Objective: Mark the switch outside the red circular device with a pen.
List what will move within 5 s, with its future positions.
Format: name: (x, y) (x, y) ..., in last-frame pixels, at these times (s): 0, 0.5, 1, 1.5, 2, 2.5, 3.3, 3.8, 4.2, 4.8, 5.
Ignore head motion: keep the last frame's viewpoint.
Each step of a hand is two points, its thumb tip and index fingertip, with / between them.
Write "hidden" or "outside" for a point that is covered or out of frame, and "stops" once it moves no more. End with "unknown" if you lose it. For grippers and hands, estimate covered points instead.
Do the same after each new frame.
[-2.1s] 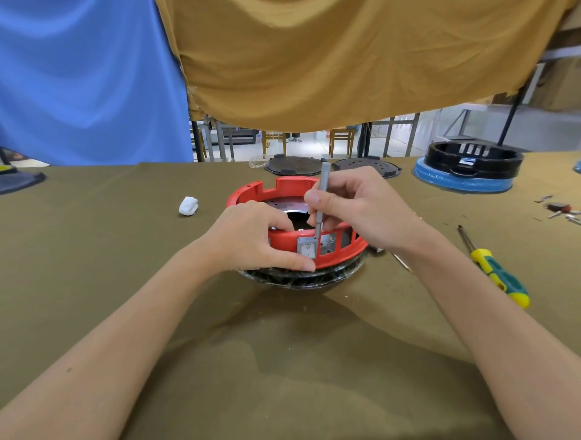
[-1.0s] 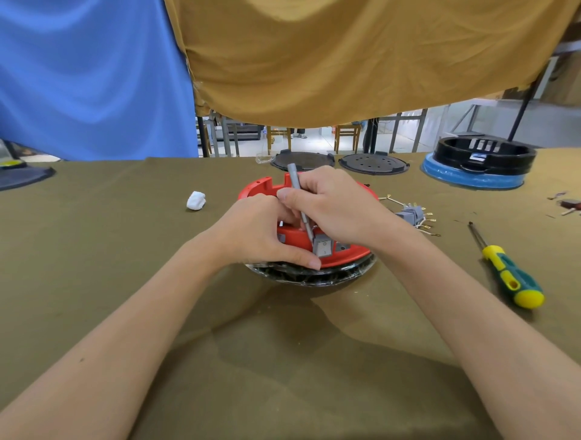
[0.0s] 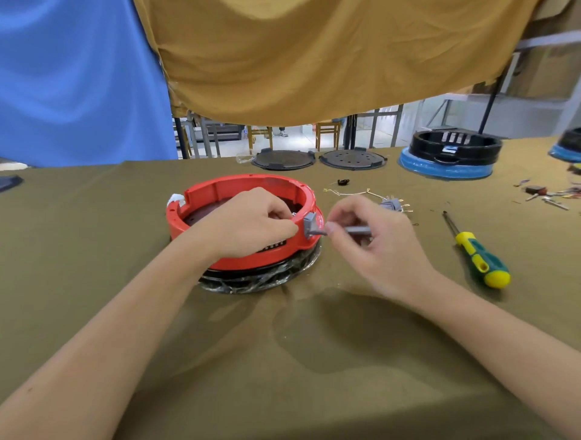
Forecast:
gray pen: (350, 230) (333, 254) hidden hidden hidden (350, 225) (328, 223) (319, 215) (333, 215) (419, 182) (399, 172)
small gray square switch: (310, 225) (310, 225) (310, 225) (310, 225) (310, 225) (310, 225) (315, 222) (319, 222) (321, 220) (386, 219) (386, 219)
left hand: (295, 226)/(291, 239) (294, 225)/(280, 236) (293, 223)/(273, 237) (297, 221)/(280, 236) (303, 217)/(282, 234) (303, 221)/(281, 239) (303, 220)/(284, 237) (303, 220)/(289, 235) (306, 218)/(293, 231) (309, 213)/(278, 233) (291, 193)/(268, 228)
right hand: (328, 226)/(331, 227) (318, 240)/(319, 244) (319, 255)/(310, 267) (321, 252)/(309, 265) (328, 255)/(314, 260) (341, 224)/(332, 223) (309, 230)/(317, 226) (303, 232)/(323, 229) (317, 223)/(326, 227) (400, 176)/(398, 188) (396, 172)/(384, 183)

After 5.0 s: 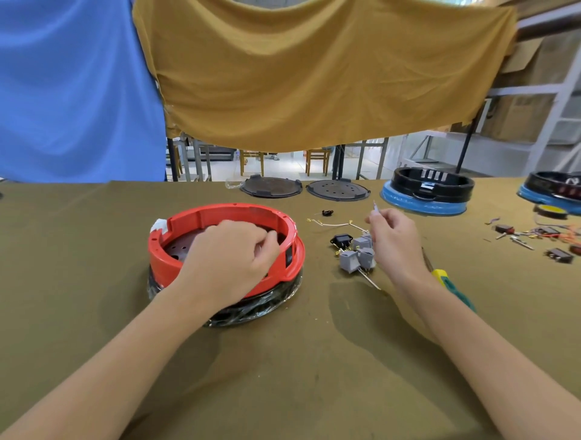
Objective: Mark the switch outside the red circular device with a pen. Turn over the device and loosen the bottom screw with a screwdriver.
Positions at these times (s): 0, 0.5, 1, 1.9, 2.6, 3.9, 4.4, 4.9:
red circular device with metal base: (226, 261) (231, 260) (244, 287) (256, 205) (271, 215) (258, 223) (208, 285) (251, 286)
gray pen: (377, 210) (343, 245) (340, 263) (346, 285) stops
left hand: (273, 228)/(249, 261) (172, 239)/(176, 219) (182, 244)/(202, 214) (192, 183)/(168, 148) (206, 227)/(217, 189) (192, 193)/(202, 189) (158, 239)/(166, 242) (201, 234)/(201, 239)
right hand: (374, 210)/(363, 219) (336, 238)/(326, 236) (328, 251)/(330, 237) (311, 232)/(315, 210) (359, 215)/(352, 189) (336, 224)/(343, 191) (337, 230)/(330, 224) (348, 242)/(354, 246)

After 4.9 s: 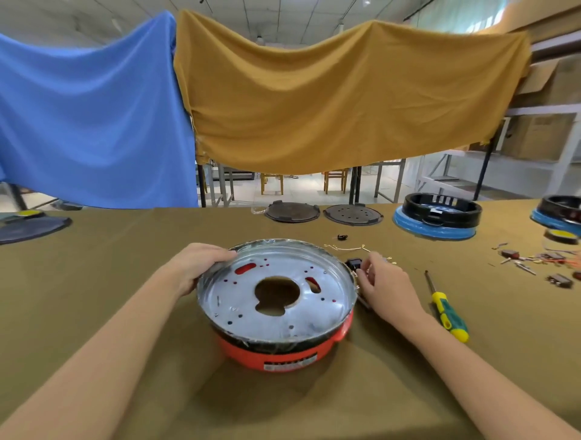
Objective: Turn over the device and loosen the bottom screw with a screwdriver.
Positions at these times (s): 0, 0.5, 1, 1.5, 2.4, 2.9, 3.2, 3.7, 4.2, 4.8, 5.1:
red circular device with metal base: (277, 302) (279, 306) (296, 300) (299, 303) stops
green and yellow screwdriver: (447, 311) (433, 280) (384, 209) (328, 204) (315, 195) (314, 199) (312, 199) (301, 201) (297, 201) (303, 200) (305, 199)
left hand: (237, 259)/(237, 263) (209, 298)/(217, 275) (229, 272)/(243, 257) (237, 292)/(250, 276) (273, 262)/(269, 257) (285, 258)/(279, 250) (284, 258)/(281, 253) (285, 258)/(283, 258) (292, 256)/(282, 254) (292, 266)/(290, 248) (293, 266)/(289, 252)
right hand: (358, 267)/(363, 270) (431, 310)/(433, 291) (396, 211)/(402, 204) (349, 179)/(351, 187) (313, 164)/(319, 160) (311, 169)/(317, 167) (308, 170)/(315, 167) (290, 173)/(298, 169) (281, 177)/(284, 161) (291, 176)/(295, 156) (296, 176)/(295, 165)

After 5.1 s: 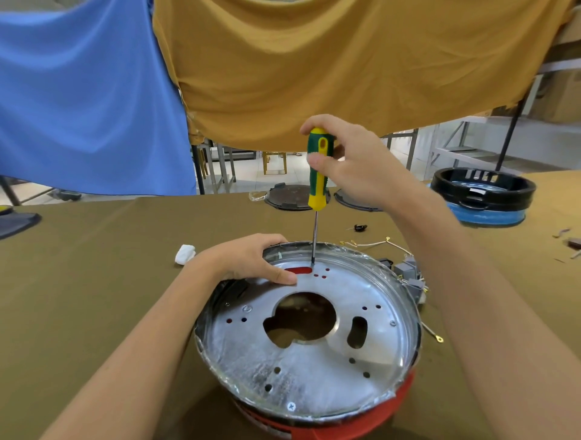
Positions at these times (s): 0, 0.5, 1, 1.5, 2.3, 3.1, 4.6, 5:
right hand: (303, 154)/(300, 138) (312, 161)/(296, 138) (303, 151)/(304, 120) (297, 148)/(303, 122) (299, 154)/(303, 135) (308, 147)/(310, 115) (306, 141)/(311, 127) (318, 144)/(316, 124)

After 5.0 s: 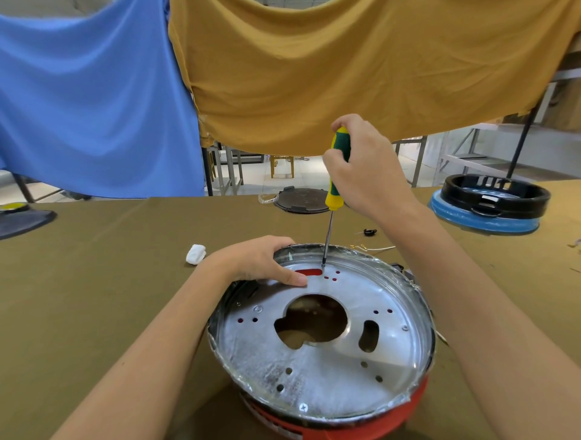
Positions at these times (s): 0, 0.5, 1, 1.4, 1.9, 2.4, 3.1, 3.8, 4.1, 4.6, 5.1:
right hand: (332, 146)/(331, 127) (323, 148)/(326, 132) (312, 148)/(327, 136) (329, 149)/(331, 128) (320, 146)/(325, 133) (308, 147)/(323, 135) (333, 147)/(332, 125) (316, 147)/(323, 123) (309, 147)/(320, 127) (327, 142)/(326, 123) (331, 153)/(342, 127)

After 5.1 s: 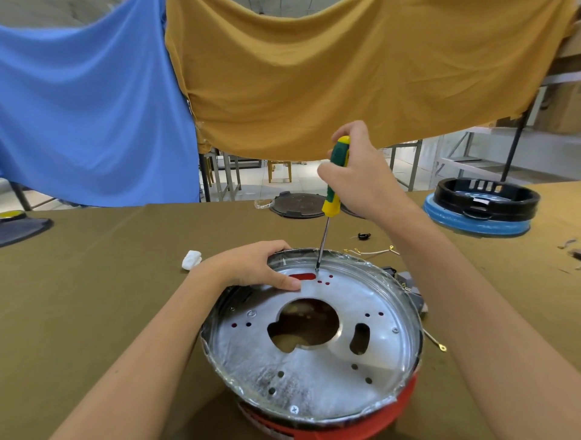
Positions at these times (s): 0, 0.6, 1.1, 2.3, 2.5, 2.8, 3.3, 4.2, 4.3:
green and yellow screwdriver: (333, 198) (335, 196) (335, 195) (370, 251) (369, 251) (371, 245) (399, 227) (393, 248) (383, 250)
small metal screw: (317, 269) (316, 271) (316, 270) (287, 263) (286, 264) (285, 260) hidden hidden hidden
left hand: (305, 283)/(298, 261) (305, 283)/(296, 263) (305, 282)/(297, 263) (284, 264)/(285, 263) (283, 266)/(286, 268) (277, 262)/(279, 270) (257, 251)/(258, 260) (321, 270)/(329, 297) (330, 275)/(339, 300)
right hand: (321, 161)/(332, 135) (315, 159)/(321, 129) (327, 159)/(327, 127) (397, 234)/(400, 235) (395, 234)/(400, 235) (403, 227)/(409, 225) (436, 216)/(432, 221) (346, 278)/(343, 263) (333, 297)/(332, 279)

